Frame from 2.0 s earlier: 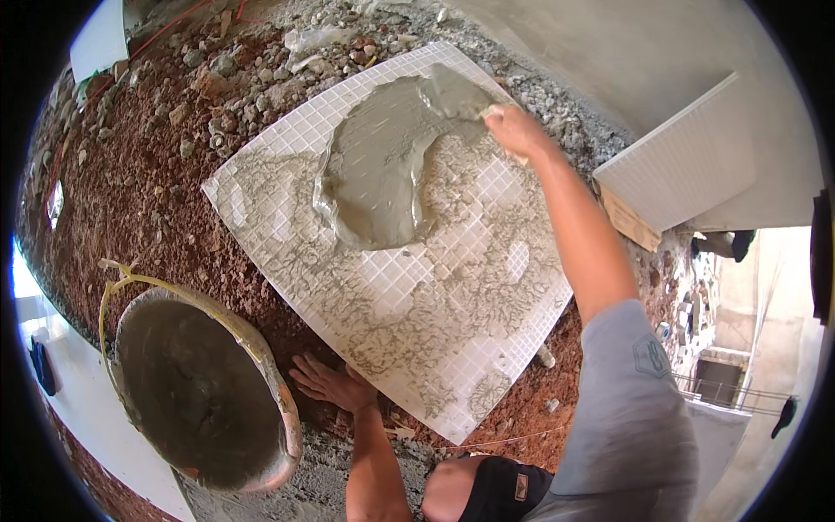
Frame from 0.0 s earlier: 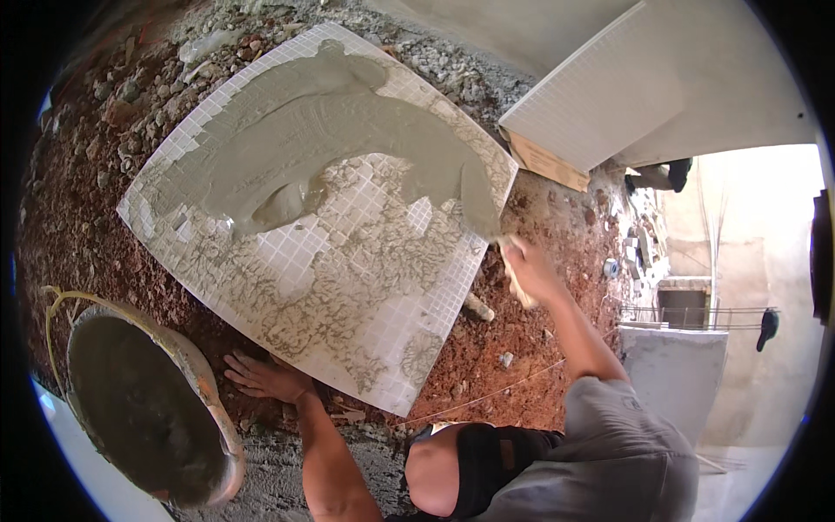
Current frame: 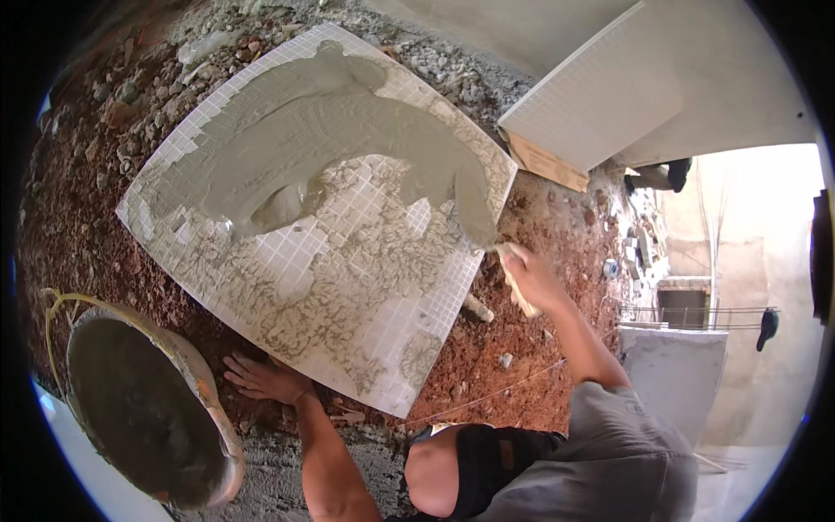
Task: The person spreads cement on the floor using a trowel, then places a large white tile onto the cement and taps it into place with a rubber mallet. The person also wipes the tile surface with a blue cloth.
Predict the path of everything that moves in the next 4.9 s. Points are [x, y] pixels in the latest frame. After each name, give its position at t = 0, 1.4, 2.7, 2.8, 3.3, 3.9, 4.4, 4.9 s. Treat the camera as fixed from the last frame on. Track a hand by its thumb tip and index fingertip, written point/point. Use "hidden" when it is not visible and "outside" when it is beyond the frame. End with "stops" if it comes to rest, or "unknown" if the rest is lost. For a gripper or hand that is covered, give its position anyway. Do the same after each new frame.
pointed steel trowel with wooden handle: [485, 232] [397, 258] [427, 293] [382, 264] [380, 94] [369, 98] [352, 54] [360, 60]
right hand: [505, 248]/[505, 239] [440, 263]/[432, 241] [470, 303]/[465, 277] [430, 279]/[425, 252] [396, 111]/[412, 100] [379, 111]/[391, 117] [363, 68]/[382, 62] [367, 57]/[382, 70]

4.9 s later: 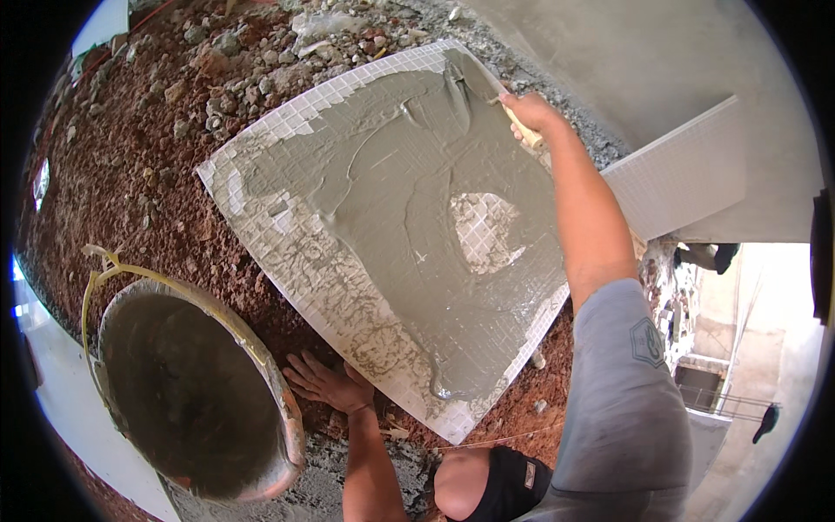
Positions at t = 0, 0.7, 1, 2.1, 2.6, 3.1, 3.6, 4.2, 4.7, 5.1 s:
pointed steel trowel with wooden handle: [487, 95] [314, 185] [308, 212] [391, 237] [415, 206] [511, 387] [574, 284] [566, 220] [521, 156] [493, 123]
left hand: [346, 358]/[300, 351] [345, 351]/[303, 346] [347, 351]/[304, 345] [345, 350]/[302, 345] [342, 349]/[300, 343] [336, 343]/[294, 338] [320, 341]/[283, 336] [320, 343]/[282, 340] [330, 350]/[288, 345] [339, 356]/[293, 349]
right hand: [496, 96]/[505, 112] [341, 195]/[371, 207] [346, 216]/[375, 214] [439, 239]/[435, 220] [465, 217]/[466, 205] [552, 405]/[549, 378] [590, 314]/[598, 297] [580, 233]/[582, 227] [533, 167]/[534, 187] [507, 123]/[509, 146]

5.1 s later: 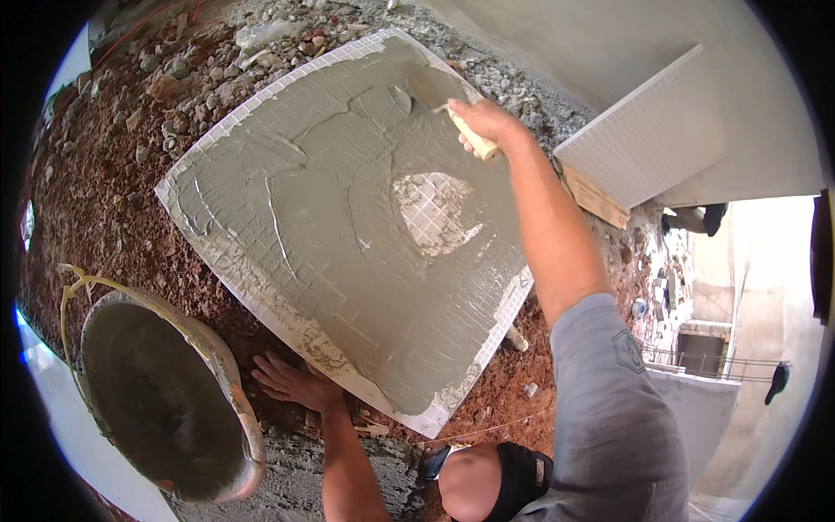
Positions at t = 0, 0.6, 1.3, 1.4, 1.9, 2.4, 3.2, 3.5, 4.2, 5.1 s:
pointed steel trowel with wooden handle: [436, 102] [416, 70] [458, 258] [456, 278] [181, 402] [219, 447] [213, 491] outside [183, 446] outside
left hand: [308, 355]/[264, 352] [318, 352]/[269, 353] [313, 336]/[271, 338] [313, 337]/[272, 337] [405, 488]/[388, 476] outside outside outside outside outside
right hand: [449, 99]/[457, 123] [424, 74]/[434, 93] [491, 271]/[494, 252] [506, 302]/[505, 277] [228, 399]/[220, 382] [259, 461]/[263, 431] [227, 496]/[227, 482] outside [198, 453]/[198, 438] outside

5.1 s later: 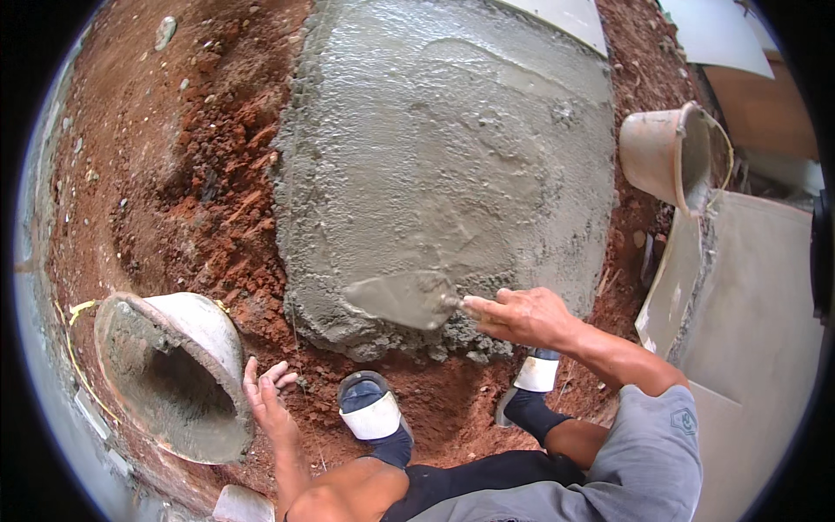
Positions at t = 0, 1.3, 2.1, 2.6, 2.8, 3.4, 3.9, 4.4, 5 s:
pointed steel trowel with wooden handle: [431, 301] [428, 301] [542, 256] [567, 188] [594, 182] [568, 164] [583, 194] [581, 92] [385, 45]
left hand: [261, 378]/[254, 358] [268, 349]/[264, 324] [263, 343]/[262, 317] [260, 351]/[253, 328] [255, 353]/[249, 329] [269, 348]/[264, 326] [266, 349]/[258, 329] [264, 361]/[254, 343] [258, 364]/[253, 345]
right hand: [487, 317]/[470, 291] [451, 366]/[452, 330] [548, 302]/[554, 276] [579, 231]/[584, 210] [595, 213]/[597, 206] [569, 159]/[561, 162] [592, 211]/[586, 208] [582, 93]/[573, 101] [413, 70]/[418, 70]

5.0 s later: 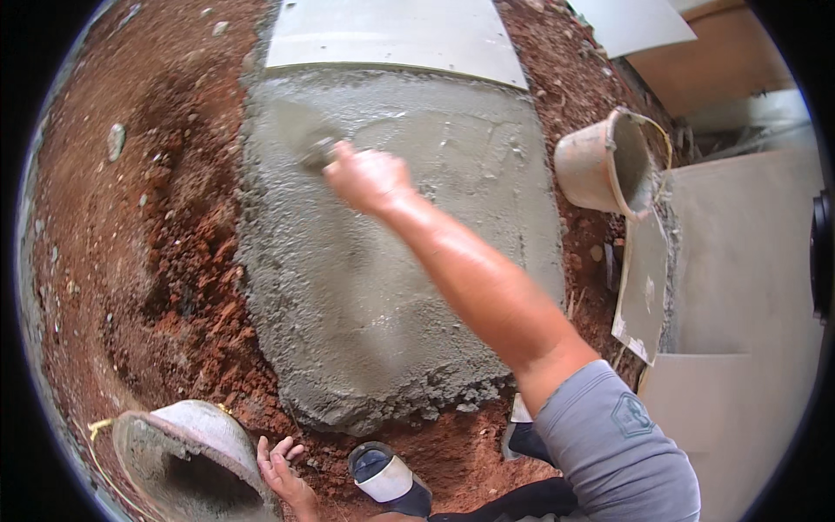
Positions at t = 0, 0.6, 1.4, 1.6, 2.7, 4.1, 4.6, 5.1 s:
pointed steel trowel with wooden handle: [316, 144] [333, 267] [389, 277] [425, 267] [243, 497] [317, 113] [333, 100] [407, 152]
left hand: [270, 454]/[260, 438] [277, 460]/[272, 442] [284, 470]/[276, 452] [287, 470]/[279, 451] [298, 475]/[301, 464] [300, 473]/[294, 465] [296, 472]/[290, 465] [294, 472]/[285, 466]
right hand: [345, 165]/[351, 161] [376, 287]/[367, 264] [430, 301]/[433, 279] [476, 324]/[483, 294] [275, 503]/[257, 483] [330, 122]/[339, 133] [341, 109]/[356, 113] [440, 177]/[451, 169]

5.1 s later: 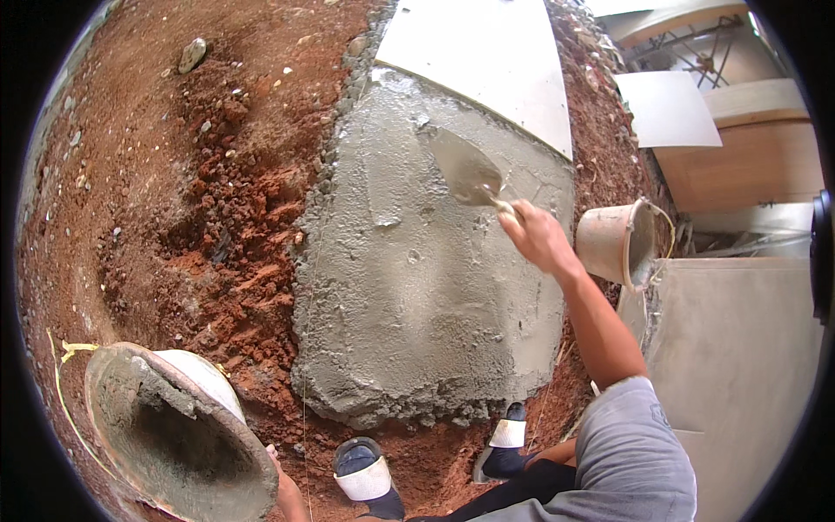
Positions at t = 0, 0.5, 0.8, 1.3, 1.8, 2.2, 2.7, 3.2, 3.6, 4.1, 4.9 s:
pointed steel trowel with wooden handle: [480, 185] [521, 260] [493, 315] [376, 402] [237, 475] stops
left hand: [268, 454]/[256, 446] [272, 456]/[266, 441] [287, 461]/[279, 448] [287, 458]/[276, 447] outside unknown
right hand: [506, 215]/[512, 211] [549, 317]/[556, 298] [563, 378]/[553, 342] [292, 518]/[280, 507] [577, 519]/[571, 497] outside outside outside unknown

